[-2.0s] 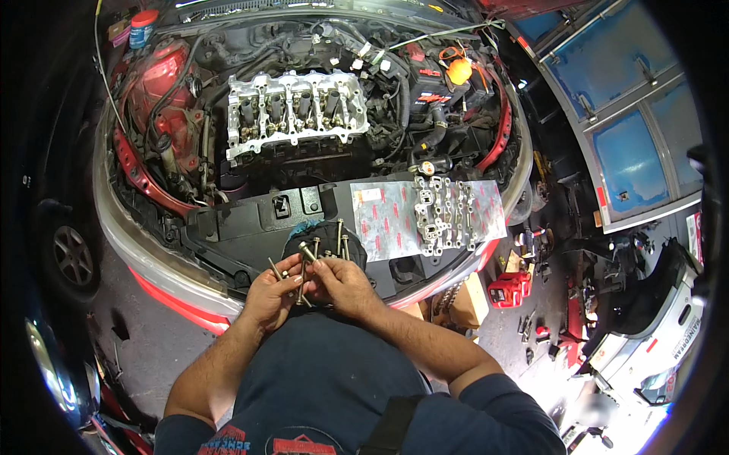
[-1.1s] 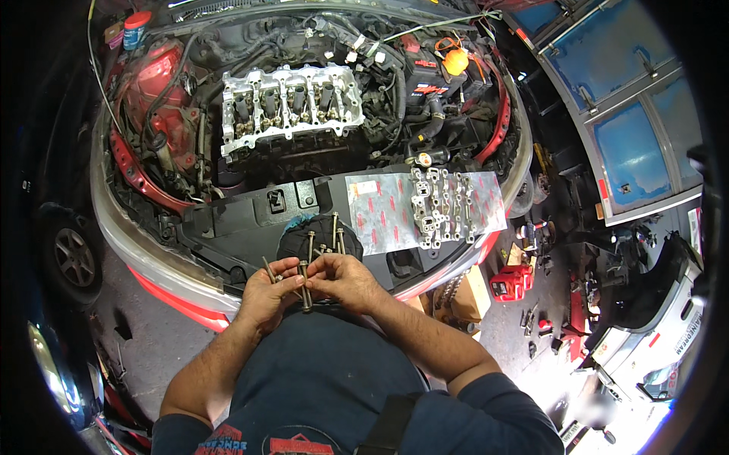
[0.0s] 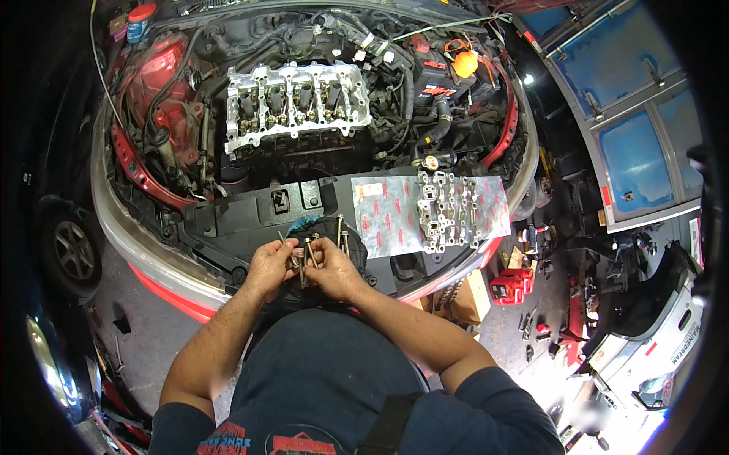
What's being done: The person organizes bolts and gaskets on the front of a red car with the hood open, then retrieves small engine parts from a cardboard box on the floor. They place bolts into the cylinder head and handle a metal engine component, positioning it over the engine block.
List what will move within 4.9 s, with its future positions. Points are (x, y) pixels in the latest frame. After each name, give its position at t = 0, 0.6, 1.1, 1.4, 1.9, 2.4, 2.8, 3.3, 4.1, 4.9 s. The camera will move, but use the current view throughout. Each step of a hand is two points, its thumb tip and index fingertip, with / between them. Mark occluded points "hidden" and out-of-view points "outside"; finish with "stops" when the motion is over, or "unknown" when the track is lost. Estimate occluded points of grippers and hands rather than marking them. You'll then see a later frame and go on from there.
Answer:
steel flange bolt: (311, 253) (311, 248) (324, 267) hidden hidden hidden hidden hidden hidden hidden
left hand: (291, 241)/(297, 243) (293, 265)/(289, 249) (290, 279)/(289, 270) (291, 281)/(290, 269) (220, 204)/(217, 188) (229, 143)/(228, 99) (227, 145)/(232, 86) (227, 148)/(238, 88) (232, 144)/(245, 87) (262, 130)/(270, 81)
right hand: (303, 270)/(307, 253) (315, 257)/(316, 250) (314, 268)/(313, 256) (300, 281)/(298, 265) (368, 197)/(383, 180) (375, 211)/(388, 193) (375, 211)/(389, 193) stops

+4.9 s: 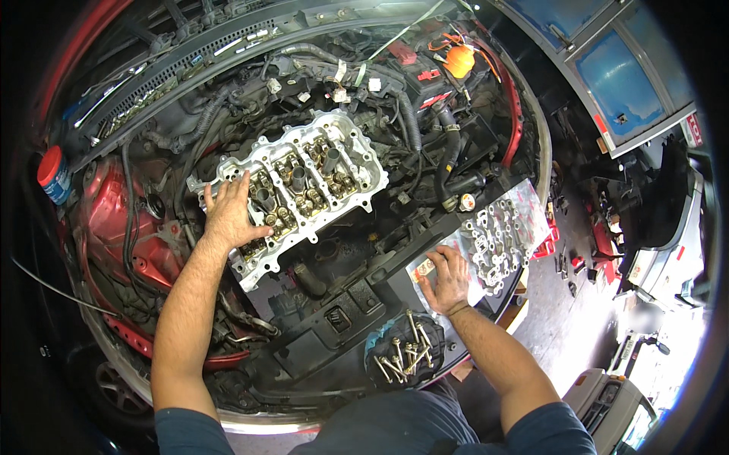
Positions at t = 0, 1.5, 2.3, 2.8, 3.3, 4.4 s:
left hand: (266, 236)/(243, 172) (282, 198)/(270, 161) (325, 208)/(312, 145) (360, 187)/(346, 119) (376, 363)/(366, 358) (371, 358)/(357, 364)
right hand: (423, 279)/(431, 254) (419, 279)/(428, 254) (416, 283)/(426, 258) (414, 279)/(425, 255) (414, 272)/(423, 249) (403, 368)/(394, 361)

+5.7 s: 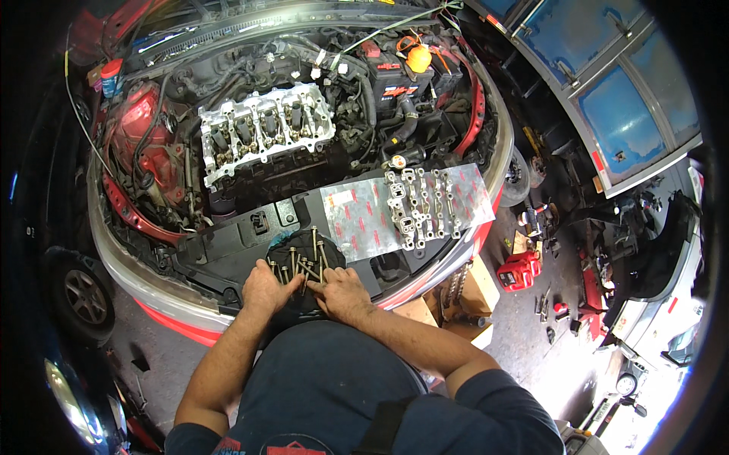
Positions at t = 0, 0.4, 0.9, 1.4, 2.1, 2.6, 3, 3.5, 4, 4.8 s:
thick steel bolt: (309, 271) (309, 271) (320, 275) (321, 283) (321, 283) (321, 283) (321, 283) (321, 283) (313, 274) (319, 284)
left hand: (301, 280)/(265, 272) (303, 282)/(265, 271) (301, 283)/(265, 271) (289, 278)/(266, 276) (274, 277)/(262, 282) (289, 275)/(259, 272) (296, 274)/(257, 270) (303, 280)/(260, 269) (301, 281)/(261, 271) (290, 277)/(274, 271)
right hand: (317, 296)/(312, 285) (318, 284)/(328, 279) (319, 286)/(330, 287) (309, 244)/(330, 247) (338, 291)/(345, 290) (337, 291)/(344, 290) (336, 290)/(344, 289) (335, 289)/(342, 287) (306, 285)/(321, 284) (314, 246)/(324, 235)

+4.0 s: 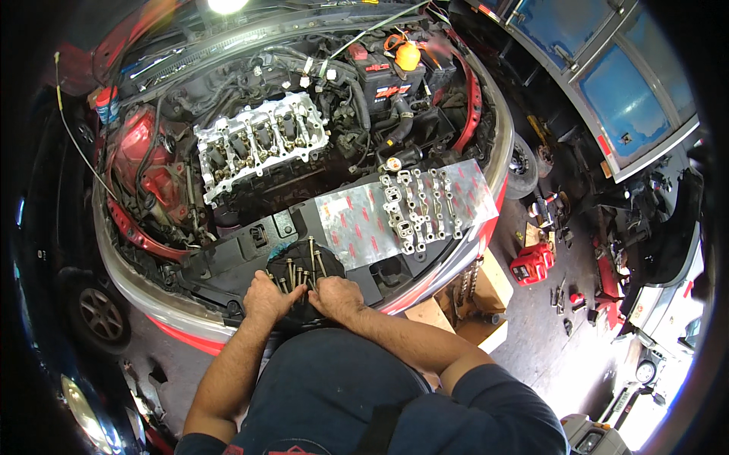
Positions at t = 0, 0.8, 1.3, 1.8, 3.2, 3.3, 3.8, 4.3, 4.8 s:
left hand: (303, 291)/(264, 283) (292, 287)/(277, 282) (286, 280)/(271, 276) (280, 278)/(271, 269) (224, 300)/(213, 292) (224, 301)/(213, 293) (228, 308)/(218, 297) (237, 311)/(225, 299) (237, 311)/(226, 299)
right hand: (308, 294)/(323, 292) (314, 255)/(324, 243) (319, 277)/(326, 261) (319, 279)/(324, 264) (367, 305)/(371, 303) (368, 305)/(371, 302) (427, 225)/(428, 219) (419, 232)/(425, 225) (419, 232)/(421, 227)

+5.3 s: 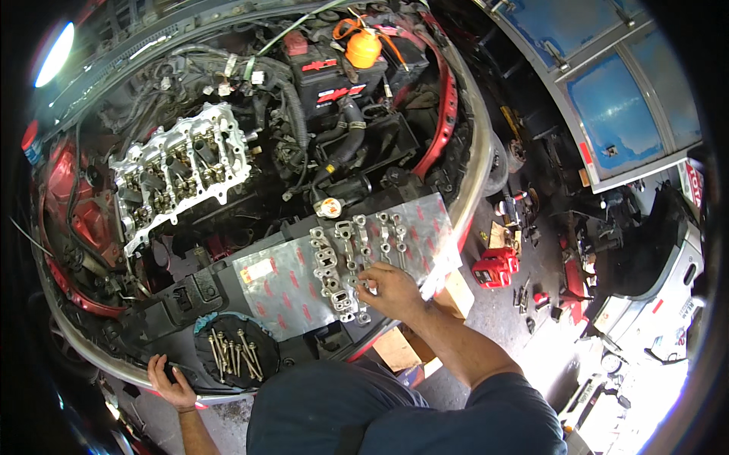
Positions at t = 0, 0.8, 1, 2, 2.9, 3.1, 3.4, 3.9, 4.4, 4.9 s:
dark metal chain tensioner: hidden hidden hidden hidden (393, 320) (393, 320) (395, 321) (396, 318) (394, 334) (395, 334)
left hand: (171, 369)/(161, 358) (166, 365)/(155, 353) (159, 355)/(148, 343) (358, 417)/(350, 414) (386, 315)/(387, 312) (385, 316)/(388, 319) (385, 318)/(387, 322) (389, 314)/(394, 312) (388, 331)/(388, 331) (383, 320)/(381, 311)
right hand: (360, 290)/(362, 280) (357, 286)/(359, 275) (429, 284)/(430, 272) outside (367, 375)/(361, 371) (384, 357)/(380, 347) (393, 348)/(393, 338) (390, 344)/(384, 339) stops

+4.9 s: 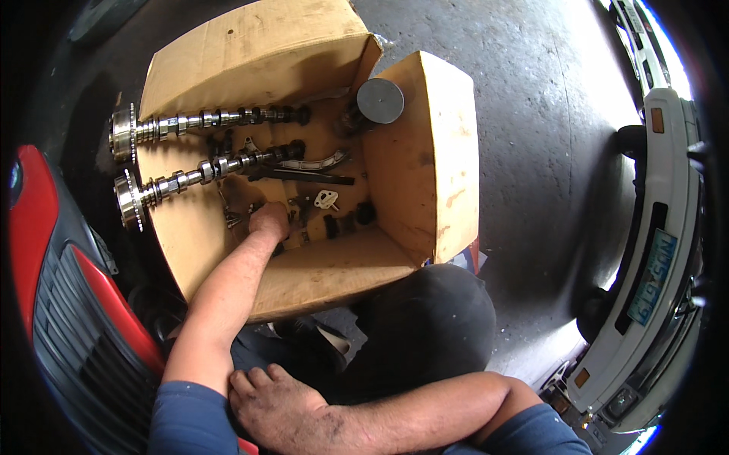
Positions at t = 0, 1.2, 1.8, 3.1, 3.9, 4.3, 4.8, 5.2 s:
small dark bolt: (273, 209) (296, 202) hidden hidden (252, 209) hidden hidden hidden
left hand: (294, 226)/(278, 217) (301, 225)/(301, 216) (300, 195)/(298, 188) (291, 213)/(291, 202) (259, 216)/(255, 207) (280, 211)/(279, 202) (287, 215)/(295, 197) (291, 219)/(297, 202)
right hand: (248, 417)/(242, 401) (254, 425)/(246, 407) (254, 420)/(249, 401) (237, 406)/(234, 392) (255, 439)/(242, 416) (268, 444)/(248, 414) (262, 430)/(249, 406) (259, 418)/(258, 401)

